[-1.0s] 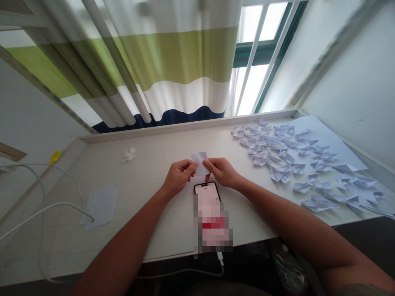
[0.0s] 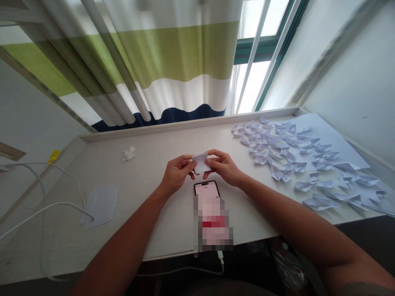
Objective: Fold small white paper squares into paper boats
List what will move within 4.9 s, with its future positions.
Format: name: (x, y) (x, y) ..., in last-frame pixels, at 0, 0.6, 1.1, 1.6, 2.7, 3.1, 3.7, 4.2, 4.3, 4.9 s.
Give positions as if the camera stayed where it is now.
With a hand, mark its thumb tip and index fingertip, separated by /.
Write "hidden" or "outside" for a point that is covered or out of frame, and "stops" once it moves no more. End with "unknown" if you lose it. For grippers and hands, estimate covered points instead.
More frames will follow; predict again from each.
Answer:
left hand: (200, 163)/(199, 160) (200, 168)/(198, 162) (201, 166)/(200, 169) (202, 164)/(200, 170) (202, 164)/(198, 165) (201, 163)/(200, 167) (199, 163)/(195, 164) (201, 163)/(199, 161) (201, 163)/(199, 160) (203, 161)/(205, 158)
right hand: (205, 161)/(203, 159) (201, 166)/(198, 162) (201, 163)/(203, 168) (201, 163)/(205, 172) (202, 169)/(198, 165) (201, 172)/(198, 166) (201, 175)/(196, 170) (203, 171)/(197, 167) (203, 171)/(197, 167) (200, 164)/(204, 161)

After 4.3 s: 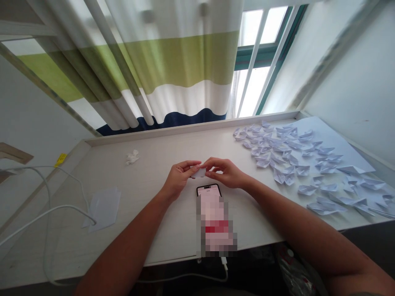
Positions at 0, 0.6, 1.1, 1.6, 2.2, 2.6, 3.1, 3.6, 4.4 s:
small white paper square: (200, 172) (205, 169) (208, 168) (207, 169) (206, 170) (205, 170) (205, 170) (206, 166) (207, 167)
right hand: (205, 174)/(200, 170) (203, 167)/(206, 165) (204, 167)/(208, 165) (205, 164)/(207, 167) (205, 166)/(206, 168) (204, 168)/(206, 169) (204, 167)/(205, 169) (203, 166)/(206, 172) (204, 168)/(207, 173)

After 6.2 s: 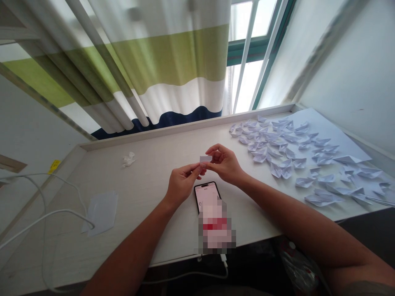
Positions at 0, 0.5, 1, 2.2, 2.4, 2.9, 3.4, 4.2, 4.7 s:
small white paper square: (206, 160) (203, 162) (203, 162) (201, 164) (203, 164) (202, 160) (198, 163) stops
left hand: (206, 167)/(207, 165) (201, 165)/(203, 163) (203, 165)/(204, 166) (206, 169)/(202, 166) (208, 171)/(203, 162) (203, 168)/(197, 153) (198, 165)/(192, 155) (196, 165)/(198, 160) (198, 164)/(196, 165)
right hand: (200, 167)/(207, 156) (199, 164)/(206, 169) (199, 164)/(208, 170) (197, 169)/(204, 169) (197, 169)/(204, 170) (200, 164)/(207, 170) (201, 164)/(200, 160) (201, 162)/(202, 162) (201, 163)/(204, 163)

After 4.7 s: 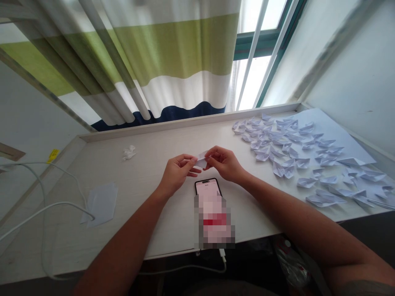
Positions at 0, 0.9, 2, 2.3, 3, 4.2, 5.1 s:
left hand: (200, 159)/(198, 160) (202, 163)/(194, 153) (199, 158)/(198, 154) (200, 158)/(198, 155) (200, 160)/(197, 156) (202, 161)/(199, 160) (203, 160)/(197, 160)
right hand: (204, 158)/(206, 159) (202, 161)/(204, 153) (206, 155)/(204, 156) (205, 155)/(201, 152) (205, 160)/(201, 154) (202, 159)/(202, 159) (203, 159)/(203, 161)

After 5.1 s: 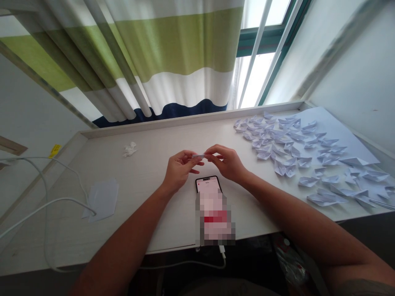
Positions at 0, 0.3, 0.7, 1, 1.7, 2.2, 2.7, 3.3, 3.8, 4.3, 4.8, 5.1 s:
left hand: (204, 158)/(198, 157) (205, 162)/(202, 160) (205, 160)/(203, 159) (205, 161)/(202, 158) (203, 160)/(201, 160) (204, 160)/(200, 159) (205, 162)/(198, 155) (203, 160)/(196, 155) (201, 158)/(192, 152) (194, 153)/(191, 150) (197, 155)/(195, 156) (200, 157)/(194, 153)

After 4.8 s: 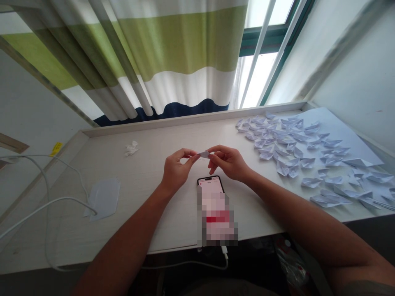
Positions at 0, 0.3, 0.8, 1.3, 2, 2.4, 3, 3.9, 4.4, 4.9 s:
left hand: (200, 155)/(198, 155) (202, 157)/(196, 152) (205, 159)/(195, 148) (204, 159)/(201, 158) (206, 156)/(202, 156) (204, 157)/(202, 154) (209, 162)/(207, 165) (209, 164)/(207, 154) (211, 166)/(210, 154) (210, 161)/(209, 154)
right hand: (208, 156)/(205, 155) (207, 158)/(205, 157) (205, 160)/(205, 162) (206, 159)/(207, 161) (207, 156)/(207, 160) (209, 155)/(208, 160) (206, 159)/(208, 161) (204, 158)/(210, 165) (205, 161)/(211, 163) (207, 160)/(208, 157)

